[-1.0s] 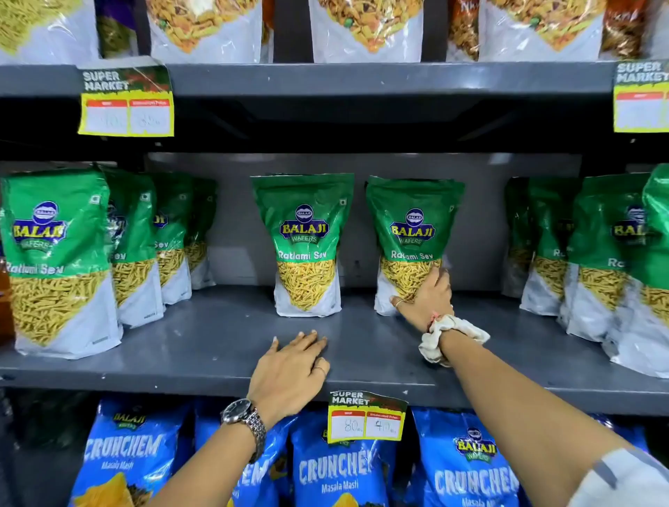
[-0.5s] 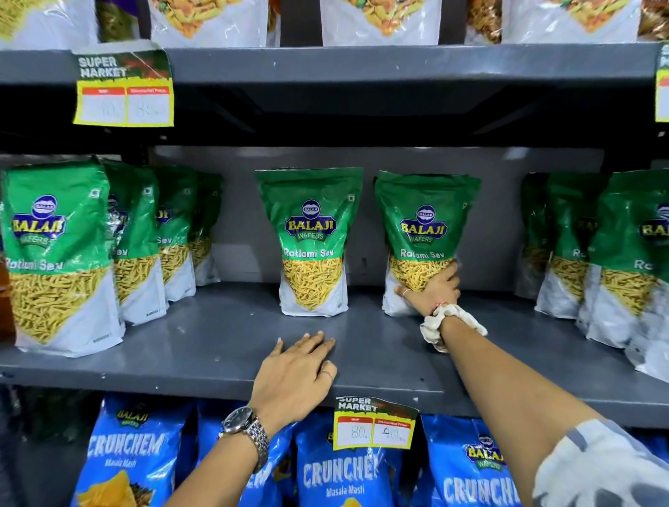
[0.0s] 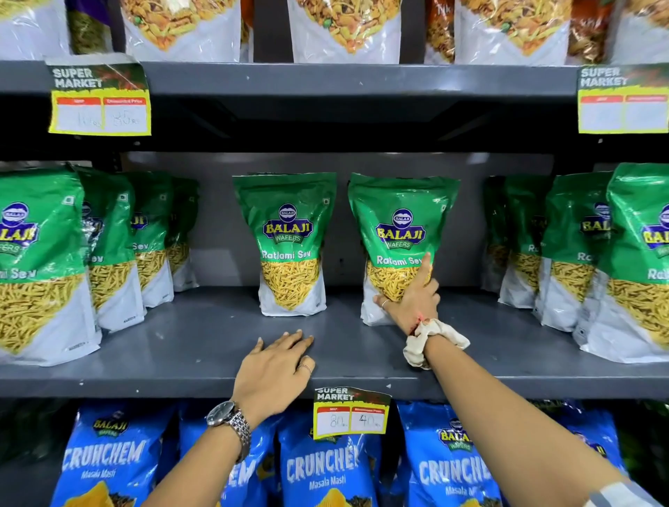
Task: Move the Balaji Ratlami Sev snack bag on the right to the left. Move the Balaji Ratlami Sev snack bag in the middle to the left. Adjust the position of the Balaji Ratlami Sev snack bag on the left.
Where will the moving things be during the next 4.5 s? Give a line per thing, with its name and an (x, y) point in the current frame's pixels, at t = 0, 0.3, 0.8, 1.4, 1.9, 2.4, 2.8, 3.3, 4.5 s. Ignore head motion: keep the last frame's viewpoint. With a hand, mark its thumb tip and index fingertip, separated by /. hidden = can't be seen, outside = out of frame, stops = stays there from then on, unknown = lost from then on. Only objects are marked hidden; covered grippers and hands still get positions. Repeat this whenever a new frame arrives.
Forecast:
green Balaji Ratlami Sev bag: (401, 248) (410, 253) (425, 259) (429, 260) stops
green Balaji Ratlami Sev bag: (289, 244) (289, 244) (289, 244) (289, 244) (289, 244) (289, 244) (289, 244) (286, 243) (278, 253)
left hand: (308, 356)/(313, 329) (308, 354)/(313, 331) (307, 353)/(313, 332) (307, 353)/(312, 331) (307, 353)/(312, 332) (291, 355)/(298, 342) (199, 349)/(208, 332) (195, 354)/(204, 332) (188, 355)/(203, 332)
right hand: (375, 298)/(430, 256) (381, 309)/(427, 260) (389, 323)/(443, 268) (393, 323)/(449, 272) (396, 325)/(453, 272) (390, 310)/(437, 266) (299, 295)/(317, 255) (257, 295)/(293, 245) (254, 316)/(278, 254)

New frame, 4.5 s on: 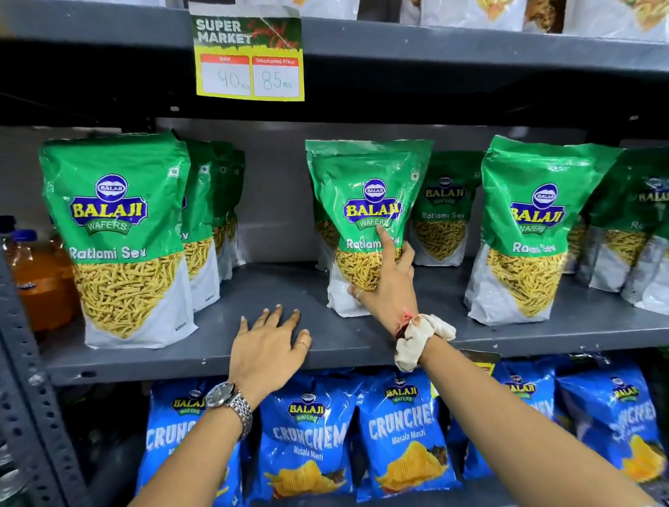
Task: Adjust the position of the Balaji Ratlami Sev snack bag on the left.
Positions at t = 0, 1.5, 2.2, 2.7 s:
right hand: (354, 289)/(379, 227) (351, 327)/(386, 242) (343, 321)/(378, 242) (341, 320)/(377, 242)

